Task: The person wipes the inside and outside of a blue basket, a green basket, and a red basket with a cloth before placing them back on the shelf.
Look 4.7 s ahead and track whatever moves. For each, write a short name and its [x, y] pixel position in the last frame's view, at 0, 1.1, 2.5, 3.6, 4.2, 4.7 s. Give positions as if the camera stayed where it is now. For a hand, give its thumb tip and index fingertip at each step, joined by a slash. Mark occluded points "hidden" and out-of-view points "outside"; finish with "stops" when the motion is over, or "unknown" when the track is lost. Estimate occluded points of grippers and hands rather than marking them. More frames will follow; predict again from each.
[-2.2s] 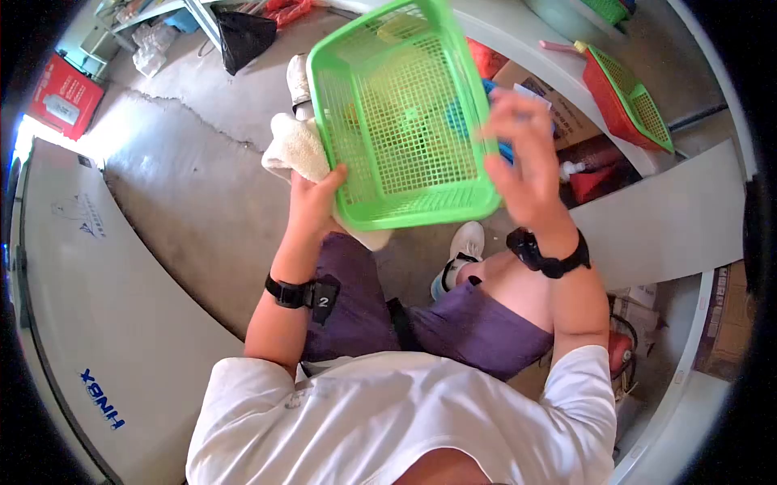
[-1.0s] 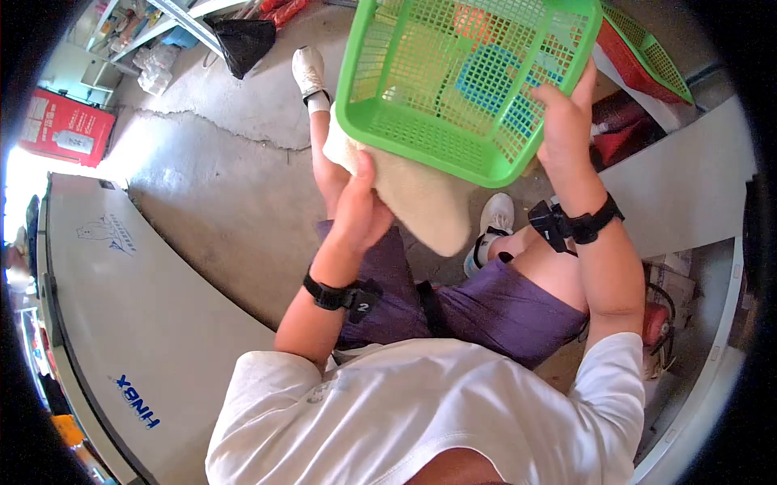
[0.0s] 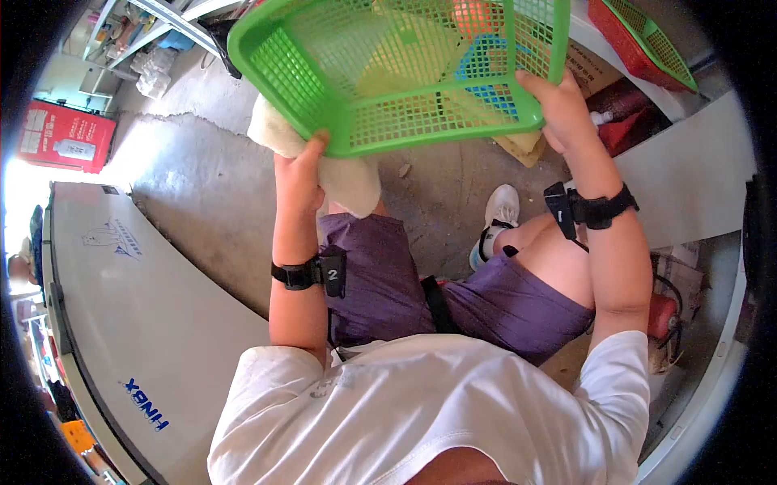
cream cloth: [330, 170] [310, 135] [380, 190] [331, 154] [350, 124] [309, 129]
green plastic basket: [401, 55] [398, 69] [403, 58] [362, 59] [328, 122] [317, 138]
left hand: [327, 134]/[312, 110] [347, 126]/[336, 103] [371, 155]/[361, 123] [241, 157]/[272, 107] [303, 161]/[326, 131] [288, 166]/[311, 137]
right hand: [518, 74]/[512, 55] [481, 88]/[478, 55] [492, 72]/[491, 53] [478, 105]/[475, 72] [448, 134]/[443, 94] [445, 134]/[432, 94]

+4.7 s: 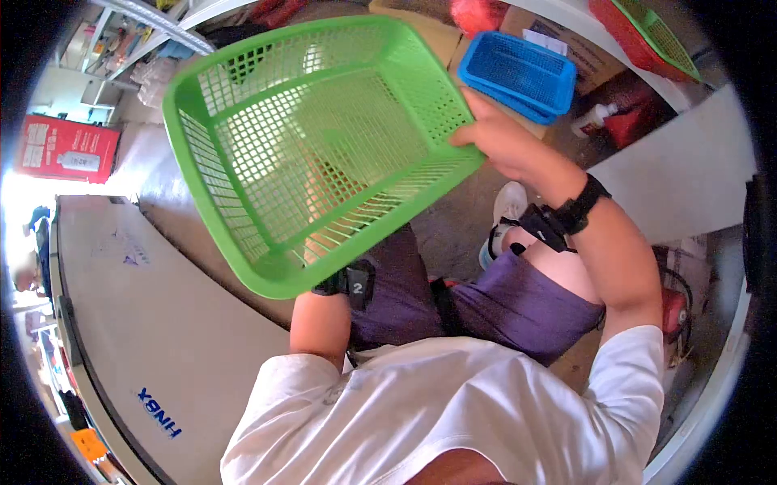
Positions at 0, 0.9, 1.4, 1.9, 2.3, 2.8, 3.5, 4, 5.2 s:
cream cloth: [310, 136] [364, 146] [380, 155] [393, 162] [399, 168] [350, 131] [273, 143] [349, 162] [371, 180]
green plastic basket: [318, 145] [507, 60] [526, 64] stops
green plastic basket: [658, 36] [658, 36] [658, 36] [676, 27] hidden [379, 73] [410, 148] [446, 108] [371, 79]
left hand: [289, 175]/[312, 144] [307, 148]/[335, 124] [323, 154]/[355, 131] [341, 153]/[371, 138] [348, 155]/[380, 141] [295, 132]/[327, 106] [279, 137]/[310, 105] [378, 163]/[380, 136] [341, 143]/[325, 125]
right hand: [447, 136]/[433, 95] [549, 100]/[549, 97] [566, 36]/[559, 21] [645, 39]/[656, 41] unknown

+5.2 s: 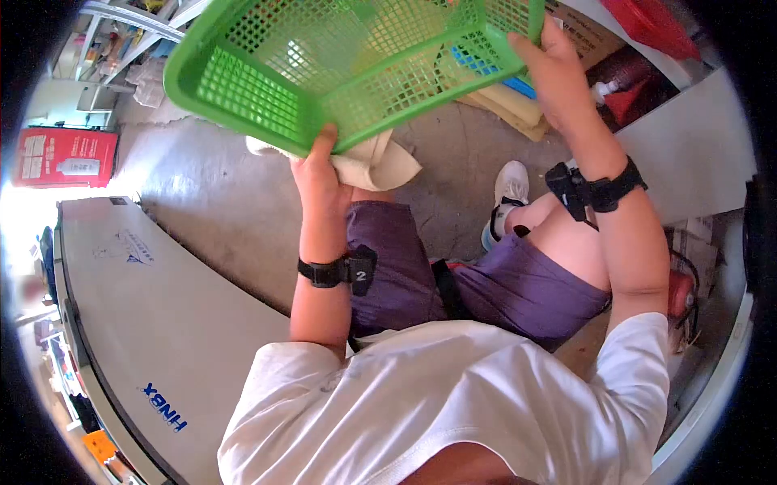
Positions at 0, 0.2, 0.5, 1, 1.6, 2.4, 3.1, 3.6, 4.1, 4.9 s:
cream cloth: [364, 161] [392, 154] [405, 177] [376, 169] [359, 140] [371, 118] [334, 114] [300, 130] [391, 149] [377, 139]
green plastic basket: [352, 55] [314, 63] [360, 62] [364, 51] [398, 48] [357, 106] [368, 86] [354, 116] [420, 42] [514, 39]
left hand: [331, 125]/[315, 108] [353, 112]/[343, 95] [389, 132]/[374, 106] [353, 126]/[344, 106] [390, 136]/[378, 107] [368, 171]/[366, 145] [382, 176]/[384, 149] [300, 140]/[293, 107] [382, 160]/[370, 129] [374, 164]/[362, 137]
right hand: [504, 36]/[502, 3] [452, 85]/[452, 47] [470, 62]/[477, 32] [472, 67]/[463, 45] [458, 99]/[445, 87] [463, 114]/[451, 108] [477, 85]/[470, 88] [475, 118]/[464, 111] [479, 80]/[466, 75] [472, 70]/[473, 68]

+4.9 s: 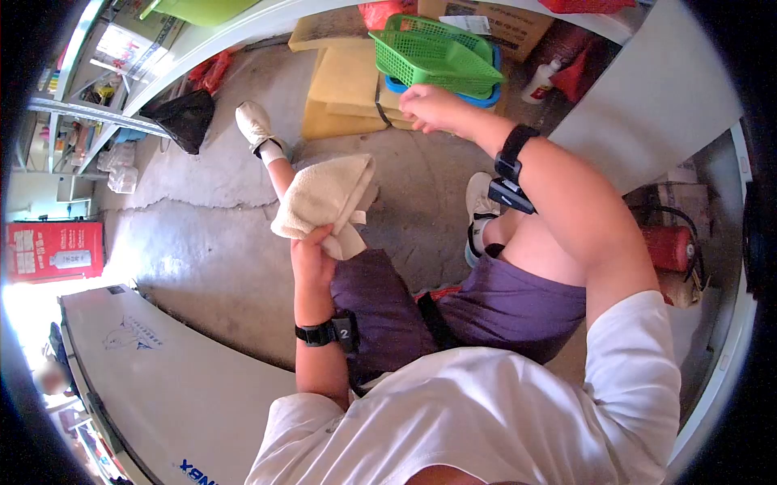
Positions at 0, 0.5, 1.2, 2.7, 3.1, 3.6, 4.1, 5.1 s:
cream cloth: [328, 201] [321, 208] [306, 215] [353, 207] [350, 214] [315, 202] [256, 221] [261, 206]
green plastic basket: [435, 58] [436, 49] [464, 23] stops
red plastic basket: [585, 5] [585, 5] [585, 5] outside outside [255, 29] [280, 130] [321, 101]
left hand: [330, 226]/[314, 201] [323, 235]/[307, 209] [310, 246]/[296, 216] [318, 207]/[321, 193] [317, 215]/[317, 200] [274, 201]/[280, 180] [288, 205]/[284, 187] [269, 208]/[277, 180]
right hand: [401, 105]/[403, 100] [425, 72]/[421, 66] [389, 102]/[387, 99] outside outside [389, 110]/[377, 88] [376, 154]/[366, 142] [414, 43]/outside

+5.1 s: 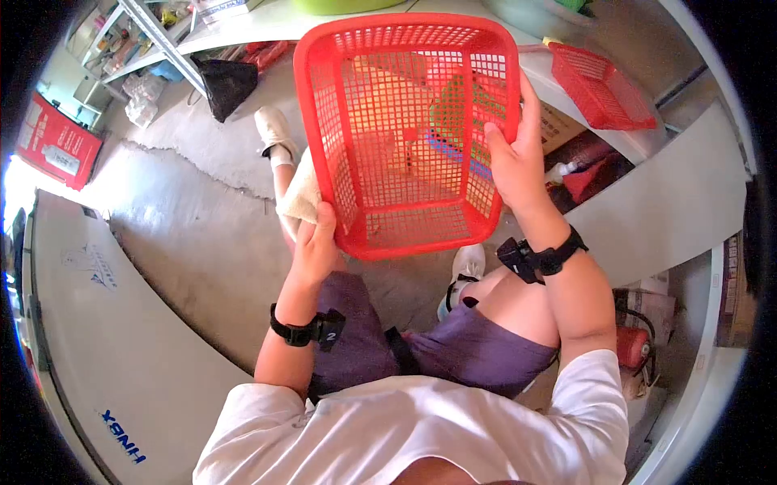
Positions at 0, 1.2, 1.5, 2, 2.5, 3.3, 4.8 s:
cream cloth: [303, 198] [354, 211] [337, 217] [258, 212] [278, 212] [334, 236] [265, 229]
red plastic basket: [409, 136] [428, 97] [407, 98] [376, 141] [384, 109] [335, 87] [331, 115]
left hand: [315, 202]/[324, 182] [385, 209]/[381, 191] [382, 197]/[369, 186] [298, 203]/[296, 192] [283, 204]/[290, 196] [370, 233]/[349, 212] [272, 208]/[279, 189]
right hand: [492, 124]/[514, 72] [494, 117]/[532, 91] [472, 136]/[524, 98] [470, 146]/[459, 130] [491, 115]/[476, 104] [424, 150]/[415, 128] [428, 148]/[425, 131]

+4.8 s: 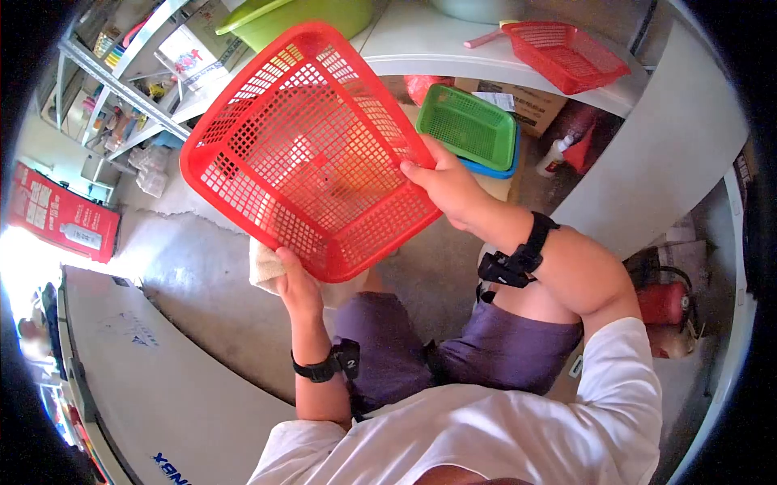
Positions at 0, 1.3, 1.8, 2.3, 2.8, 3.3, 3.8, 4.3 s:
cream cloth: [277, 267] [357, 252] [314, 233] [330, 189] [301, 218] [353, 256] [345, 247] [358, 242]
red plastic basket: [313, 155] [351, 105] [321, 221] [324, 177] [334, 204] [417, 180] [473, 118] [479, 124]
left hand: [278, 247]/[284, 230] [330, 226]/[315, 210] [298, 256]/[296, 236] [325, 228]/[311, 207] [285, 232]/[264, 208] [339, 258]/[336, 241] [341, 257]/[338, 241] [355, 253]/[351, 237]
right hand: [401, 163]/[395, 148] [410, 164]/[411, 129] [414, 224]/[389, 206] [407, 190]/[385, 176] [423, 199]/[405, 185] [465, 185]/[456, 175] [530, 115]/[529, 112] [527, 115]/[526, 96]

